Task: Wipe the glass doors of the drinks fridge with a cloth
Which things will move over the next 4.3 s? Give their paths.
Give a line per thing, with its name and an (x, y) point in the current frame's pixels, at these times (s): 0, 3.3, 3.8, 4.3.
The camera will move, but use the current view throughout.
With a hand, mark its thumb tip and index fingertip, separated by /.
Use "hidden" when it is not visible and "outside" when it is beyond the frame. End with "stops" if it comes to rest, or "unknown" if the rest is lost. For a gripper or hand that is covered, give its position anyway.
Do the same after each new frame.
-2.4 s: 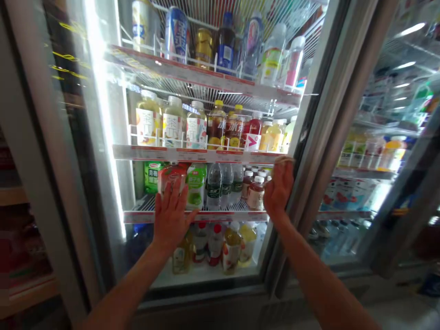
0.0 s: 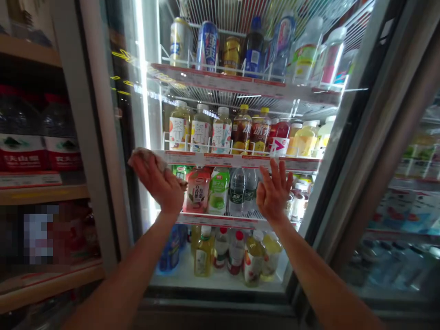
beige cleaning cloth: hidden (194, 160) (231, 165) hidden

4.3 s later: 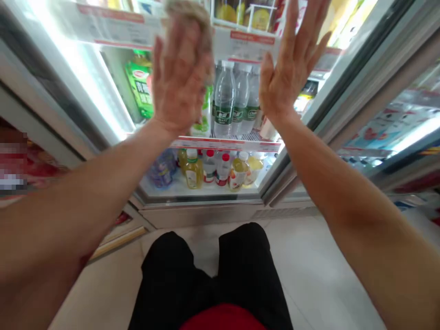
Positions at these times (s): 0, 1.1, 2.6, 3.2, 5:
beige cleaning cloth: hidden (133, 40) hidden outside outside
right hand: (263, 44)/(296, 1) (266, 61)/outside (267, 60)/outside (266, 60)/outside (272, 54)/(290, 10)

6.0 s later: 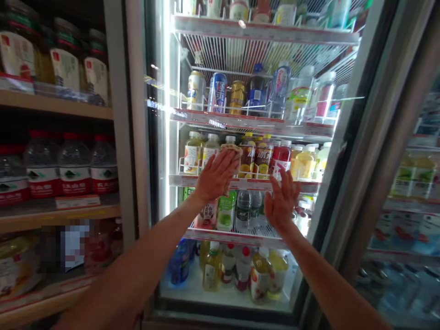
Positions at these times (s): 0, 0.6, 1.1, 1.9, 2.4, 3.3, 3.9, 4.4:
beige cleaning cloth: (230, 155) (196, 139) (177, 132) (228, 148) (215, 144) (217, 168) (172, 150) (166, 149)
left hand: (228, 173)/(237, 158) (208, 158)/(208, 139) (198, 147)/(190, 126) (226, 167)/(234, 152) (216, 165)/(222, 147) (215, 187)/(223, 173) (192, 164)/(184, 147) (186, 161)/(173, 144)
right hand: (267, 190)/(273, 173) (263, 174)/(266, 155) stops

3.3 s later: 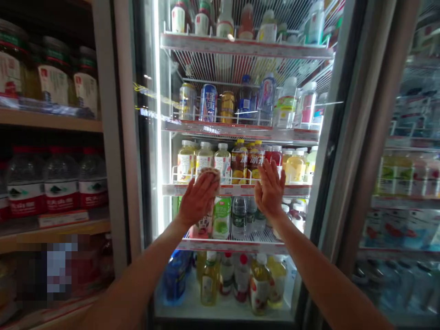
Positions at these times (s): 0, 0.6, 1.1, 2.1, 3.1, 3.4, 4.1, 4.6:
beige cleaning cloth: (210, 177) (164, 161) (159, 160) (271, 154) (297, 159) (303, 127) (321, 110) (332, 90)
left hand: (209, 196)/(217, 181) (185, 174)/(176, 157) (179, 171)/(165, 155) (210, 184)/(203, 165) (210, 184)/(202, 165) (210, 182)/(203, 162) (201, 143)/(186, 121) (198, 143)/(186, 123)
right hand: (258, 182)/(259, 163) (257, 181)/(261, 163) (257, 181)/(260, 162) (271, 173)/(270, 156) (286, 180)/(292, 161) (286, 152)/(295, 131) (305, 129)/(315, 107) (311, 108)/(323, 88)

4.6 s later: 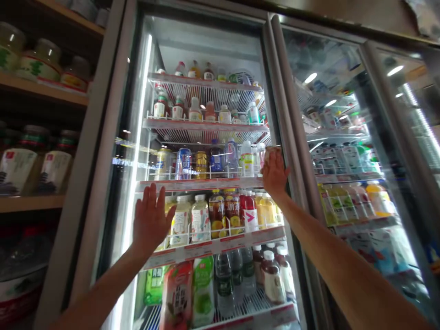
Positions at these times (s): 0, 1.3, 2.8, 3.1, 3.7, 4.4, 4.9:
beige cleaning cloth: (273, 154) (137, 153) (148, 163) (196, 164) (136, 171) (204, 185) (204, 184)
left hand: (175, 206)/(163, 187) (146, 220)/(137, 201) (173, 163)/(159, 157) (201, 178)/(202, 164) (167, 172)/(159, 158) (201, 201)/(208, 186) (203, 201)/(210, 186)
right hand: (264, 166)/(268, 152) (149, 171)/(133, 156) (256, 180)/(255, 167) stops

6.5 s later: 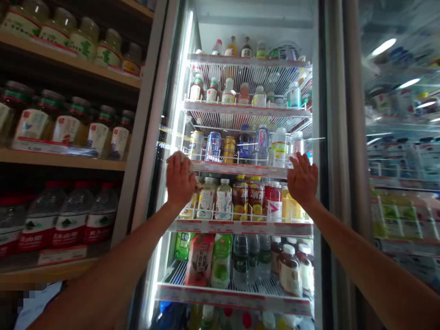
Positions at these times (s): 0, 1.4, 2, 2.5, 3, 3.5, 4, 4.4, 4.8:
beige cleaning cloth: (180, 162) (228, 182) (206, 182) (179, 180) (175, 171) (184, 170) (233, 167) (269, 161) (305, 185)
left hand: (195, 175)/(193, 157) (222, 196)/(232, 183) (205, 198)/(216, 184) (187, 193)/(192, 176) (191, 186)/(192, 168) (198, 184)/(197, 166) (235, 184)/(241, 168) (272, 179)/(277, 164) (306, 206)/(315, 195)
right hand: (290, 170)/(289, 157) (291, 170)/(289, 157) (291, 170)/(289, 158) (291, 170)/(289, 159) (291, 170)/(289, 158) (291, 170)/(289, 158) (296, 177)/(294, 161) (329, 197)/(326, 178) (354, 210)/(349, 189)

